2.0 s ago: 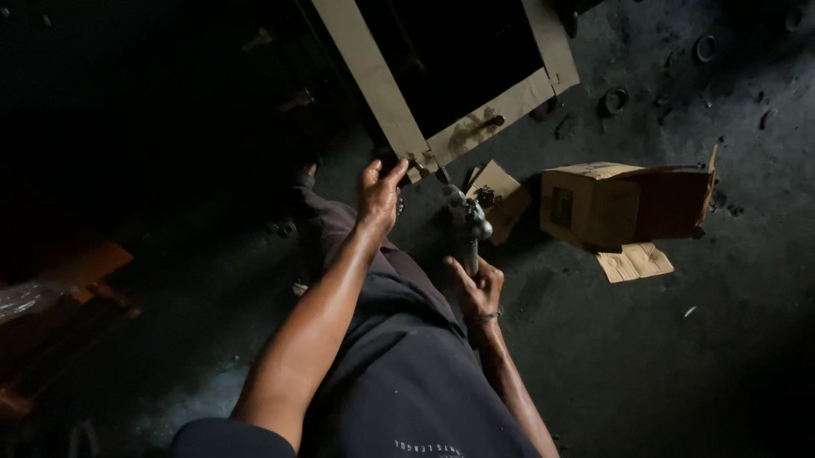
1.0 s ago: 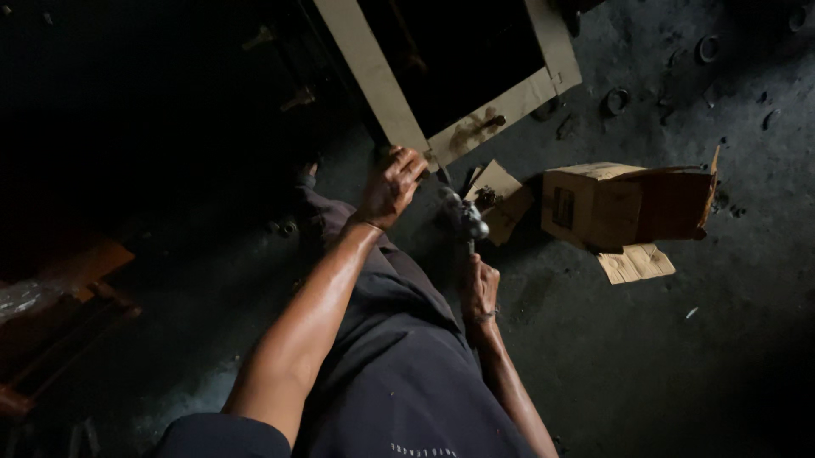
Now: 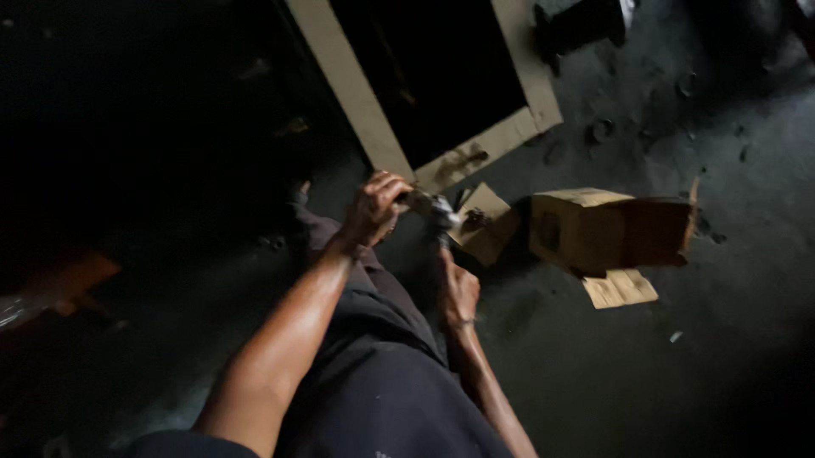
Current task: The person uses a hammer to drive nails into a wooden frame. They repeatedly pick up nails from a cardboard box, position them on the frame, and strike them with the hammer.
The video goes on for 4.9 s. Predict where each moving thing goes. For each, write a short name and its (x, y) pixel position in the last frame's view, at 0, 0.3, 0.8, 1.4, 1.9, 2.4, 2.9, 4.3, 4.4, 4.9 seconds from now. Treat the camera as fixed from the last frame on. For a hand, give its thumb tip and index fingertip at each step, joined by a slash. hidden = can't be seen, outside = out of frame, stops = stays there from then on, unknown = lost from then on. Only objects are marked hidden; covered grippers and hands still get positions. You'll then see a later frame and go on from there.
metal ball-peen hammer: (443, 242) (460, 237) (463, 255) (446, 209) (440, 233) (460, 263) (426, 248) (434, 233) stops
left hand: (406, 201)/(406, 189) (402, 198)/(414, 192) (405, 199)/(409, 194) (412, 196)/(404, 198) (412, 198)/(407, 196) (396, 202)/(407, 191) (393, 200)/(405, 191) (410, 170)/(402, 167) (387, 161)/(392, 154) (405, 185)/(392, 188)
right hand: (444, 252)/(438, 283) (462, 246)/(456, 276) (471, 263)/(464, 293) (452, 240)/(447, 239) (441, 248)/(447, 275) (466, 274)/(455, 297) (427, 262)/(424, 273) (438, 241)/(433, 259) stops

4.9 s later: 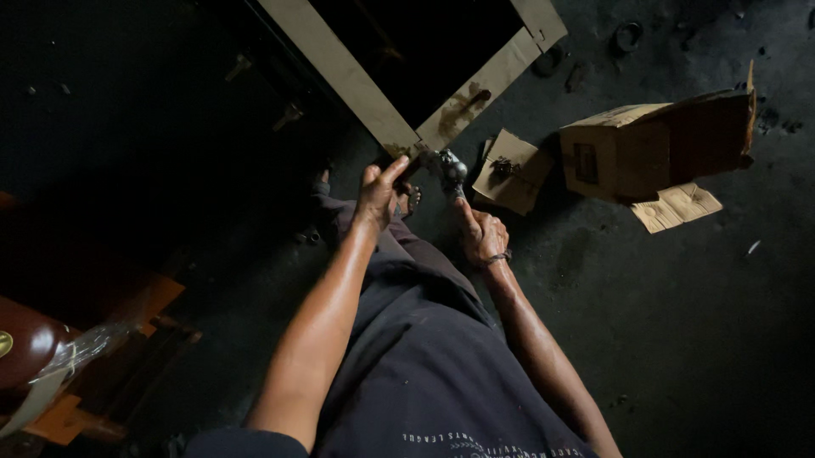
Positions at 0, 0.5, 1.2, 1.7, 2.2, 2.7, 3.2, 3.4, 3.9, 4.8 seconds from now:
metal ball-peen hammer: (457, 192) (455, 197) (455, 198) (458, 198) (448, 232) (442, 208) (442, 201) (441, 206) (443, 182) (452, 167)
left hand: (408, 151)/(397, 159) (408, 157)/(394, 168) (408, 159)/(401, 143) (409, 166)/(406, 155) (403, 173)/(412, 152) (416, 181)/(417, 162) (415, 172)/(415, 153) (412, 163)/(412, 147) (411, 152)/(406, 150) (417, 156)/(409, 155)
right hand: (460, 204)/(463, 226) (457, 203)/(460, 231) (459, 205)/(462, 231) (461, 206)/(465, 229) (444, 236)/(466, 247) (446, 226)/(463, 240) (447, 217)/(456, 236) (444, 212)/(453, 231) (455, 201)/(465, 226) (466, 197)/(474, 212)

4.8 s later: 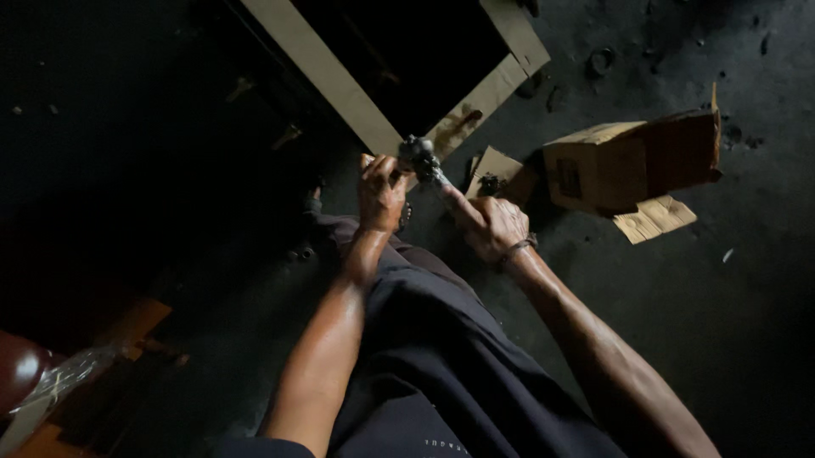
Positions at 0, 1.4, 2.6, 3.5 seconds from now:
metal ball-peen hammer: (441, 182) (452, 182) (512, 281) (475, 336)
left hand: (408, 171)/(399, 170) (412, 164)/(406, 166) (394, 168)/(396, 164) (374, 197)/(379, 193)
right hand: (455, 210)/(463, 224) (460, 219)/(469, 226) (511, 288)/(512, 306) (479, 345)/(456, 372)

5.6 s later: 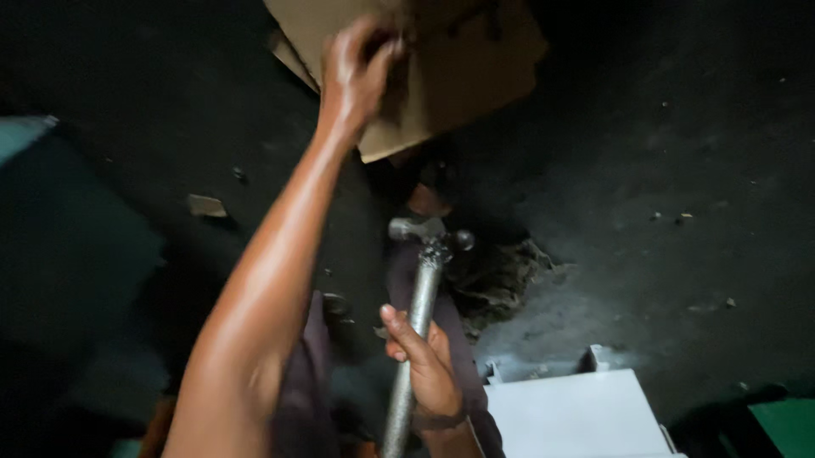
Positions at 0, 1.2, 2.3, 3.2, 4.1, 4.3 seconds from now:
metal ball-peen hammer: (420, 312) (419, 317) (410, 331) (445, 315) outside outside
right hand: (388, 309)/(397, 335) (388, 317)/(394, 341) (382, 305)/(397, 322) (423, 310)/(429, 302) outside outside

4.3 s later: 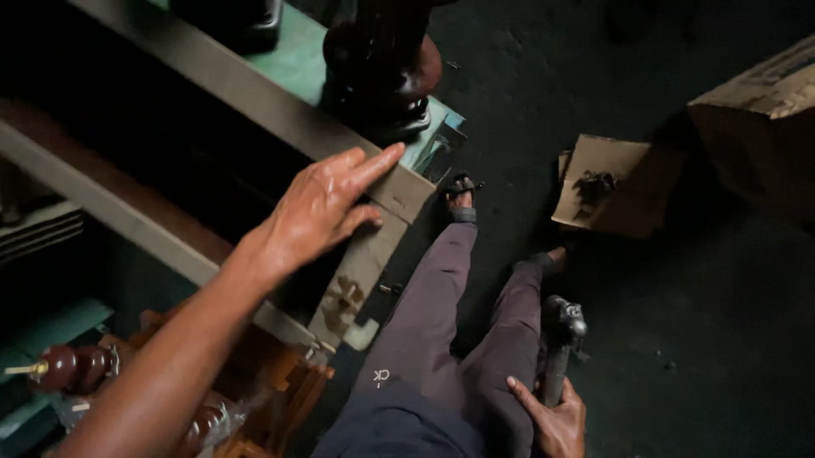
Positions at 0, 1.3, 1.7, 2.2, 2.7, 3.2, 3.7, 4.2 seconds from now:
metal ball-peen hammer: (556, 359) (510, 369) (474, 267) (474, 248) stops
small metal punch: hidden hidden hidden hidden hidden (398, 165) (413, 188) (410, 198)
left hand: (377, 217)/(398, 141) (377, 238)/(400, 172) (383, 234)/(409, 166) (420, 211)/(443, 187) (425, 209)/(446, 192) (408, 175)/(410, 141) (418, 196)/(419, 174) (418, 205)/(417, 179)
right hand: (513, 381)/(533, 385) (463, 389)/(486, 398) (419, 276)/(438, 276) (412, 242)/(446, 259) (415, 243)/(450, 257) (420, 238)/(458, 253) stops

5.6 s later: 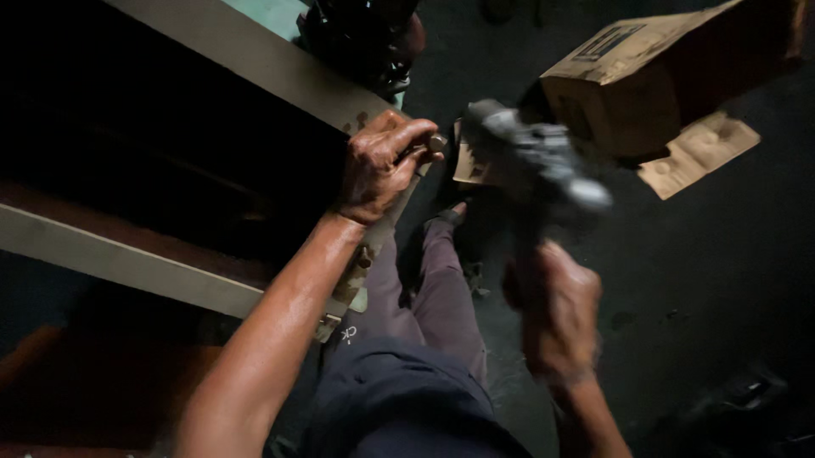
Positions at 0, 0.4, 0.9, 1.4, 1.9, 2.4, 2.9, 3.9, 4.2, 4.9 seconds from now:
metal ball-peen hammer: (537, 235) (560, 225) (549, 224) (552, 210) (517, 205) (496, 209) (486, 214) (478, 300) (466, 305) (471, 303)
left hand: (430, 149)/(431, 128) (434, 156)/(444, 135) (435, 158)/(446, 141) (429, 156)/(443, 141) (427, 157)/(440, 140) (427, 153)/(438, 138) (423, 156)/(437, 136) (399, 184)/(422, 136) (382, 185)/(416, 147) (395, 182)/(414, 126)
right hand: (546, 265)/(515, 264) (572, 257)/(547, 263) (583, 247)/(541, 242) (551, 236)/(535, 226) (531, 218)/(522, 228) (518, 213)/(508, 234) (514, 217)/(502, 231) (449, 314)/(463, 333) (441, 314)/(452, 329) (443, 315)/(453, 332)

